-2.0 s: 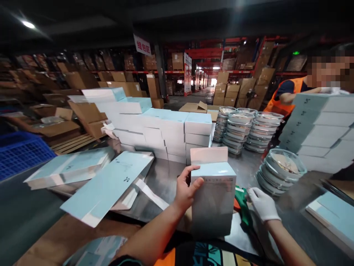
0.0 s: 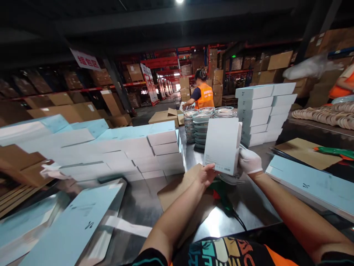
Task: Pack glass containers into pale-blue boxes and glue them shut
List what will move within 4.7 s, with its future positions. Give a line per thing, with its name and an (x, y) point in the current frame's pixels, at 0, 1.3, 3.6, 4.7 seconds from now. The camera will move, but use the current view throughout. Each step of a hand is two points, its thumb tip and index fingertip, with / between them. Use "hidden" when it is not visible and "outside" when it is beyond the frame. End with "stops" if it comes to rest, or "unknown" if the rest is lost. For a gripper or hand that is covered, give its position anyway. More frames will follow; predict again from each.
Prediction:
pale-blue cardboard box: (222, 146) (199, 191) (188, 195) (196, 191)
left hand: (216, 164)/(218, 159) (194, 216)/(179, 192) (178, 195)/(172, 185) (182, 213)/(167, 183)
right hand: (237, 152)/(238, 156) (207, 195)/(207, 173) unknown

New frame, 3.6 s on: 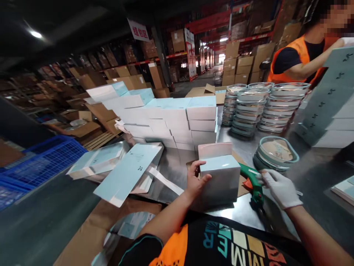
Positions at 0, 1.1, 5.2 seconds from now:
pale-blue cardboard box: (219, 180) (226, 177) (139, 91)
pale-blue cardboard box: (130, 171) (130, 171) (212, 178)
left hand: (210, 176)/(204, 164) (210, 193)/(198, 161) (196, 172)/(193, 160)

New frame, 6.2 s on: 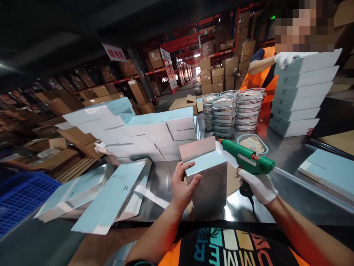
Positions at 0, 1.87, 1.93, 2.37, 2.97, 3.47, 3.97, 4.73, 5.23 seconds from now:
green hot glue gun: hidden (243, 182) (243, 182) (243, 182) (243, 182) (243, 182) (234, 177) (231, 179) (235, 164)
pale-blue cardboard box: (206, 180) (253, 145) (252, 140) (225, 154) (208, 183) (205, 185) (206, 186) (208, 183) (209, 182)
lidded glass container: (252, 144) hidden hidden (294, 128) (206, 173) hidden hidden hidden hidden
left hand: (201, 174)/(194, 164) (243, 157)/(246, 161) (243, 155)/(248, 161) (213, 176)/(205, 160) (205, 207)/(197, 186) (196, 197)/(186, 178) (197, 195)/(191, 181) (200, 183)/(193, 174) (201, 184)/(194, 175)

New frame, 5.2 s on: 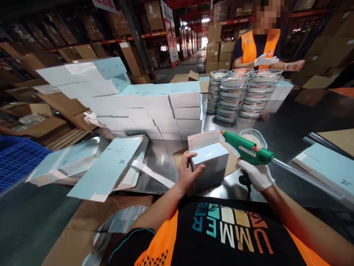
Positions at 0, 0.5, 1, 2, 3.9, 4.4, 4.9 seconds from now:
green hot glue gun: (248, 149) (235, 159) stops
pale-blue cardboard box: (209, 164) (208, 165) (208, 164) (210, 170) (132, 82) stops
pale-blue cardboard box: (108, 166) (108, 166) (108, 166) (108, 166) hidden hidden (217, 161)
left hand: (203, 166)/(195, 156) (199, 167)/(194, 155) (200, 165)/(197, 156) (206, 180)/(211, 163) unknown
right hand: (237, 158)/(236, 162) (231, 151)/(228, 148) (218, 165)/(217, 157) (218, 174)/(213, 162) unknown

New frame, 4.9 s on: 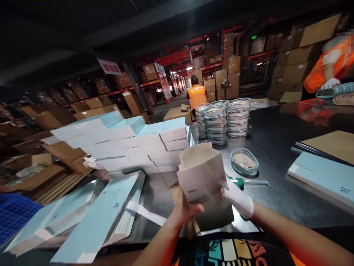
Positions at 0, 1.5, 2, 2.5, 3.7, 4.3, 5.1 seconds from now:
green hot glue gun: (237, 183) (259, 173) (243, 181) (232, 186) (235, 193) stops
pale-blue cardboard box: (205, 188) (199, 195) (202, 192) (201, 198) (185, 157) (202, 178) (206, 182)
lidded glass container: (244, 163) (244, 163) (244, 163) (244, 163) (242, 162) (247, 165) (239, 158)
left hand: (200, 199)/(192, 175) (190, 188)/(185, 177) (200, 191)/(192, 178) (186, 185)/(184, 174) (172, 162)/(150, 142) (192, 197)/(177, 183) (192, 203)/(181, 187)
right hand: (220, 193)/(203, 174) (242, 188)/(235, 178) unknown

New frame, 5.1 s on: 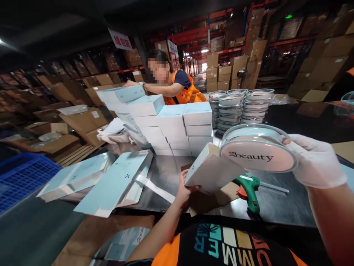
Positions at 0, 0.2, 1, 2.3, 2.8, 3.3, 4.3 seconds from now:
green hot glue gun: (249, 188) (249, 188) (249, 188) hidden hidden (246, 180) hidden
pale-blue cardboard box: (213, 170) (209, 165) (211, 177) (211, 180) (213, 182) (213, 183) (225, 185)
lidded glass container: (257, 150) (255, 157) (208, 170) hidden hidden hidden hidden
left hand: (199, 186)/(188, 170) (199, 184)/(187, 171) (204, 194)/(193, 172) (202, 173)/(194, 165) (209, 179)/(199, 169) (201, 175)/(196, 166) (212, 200)/(206, 174)
right hand: (275, 140)/(275, 141) (281, 150)/(273, 148) (222, 188)/(220, 167) unknown

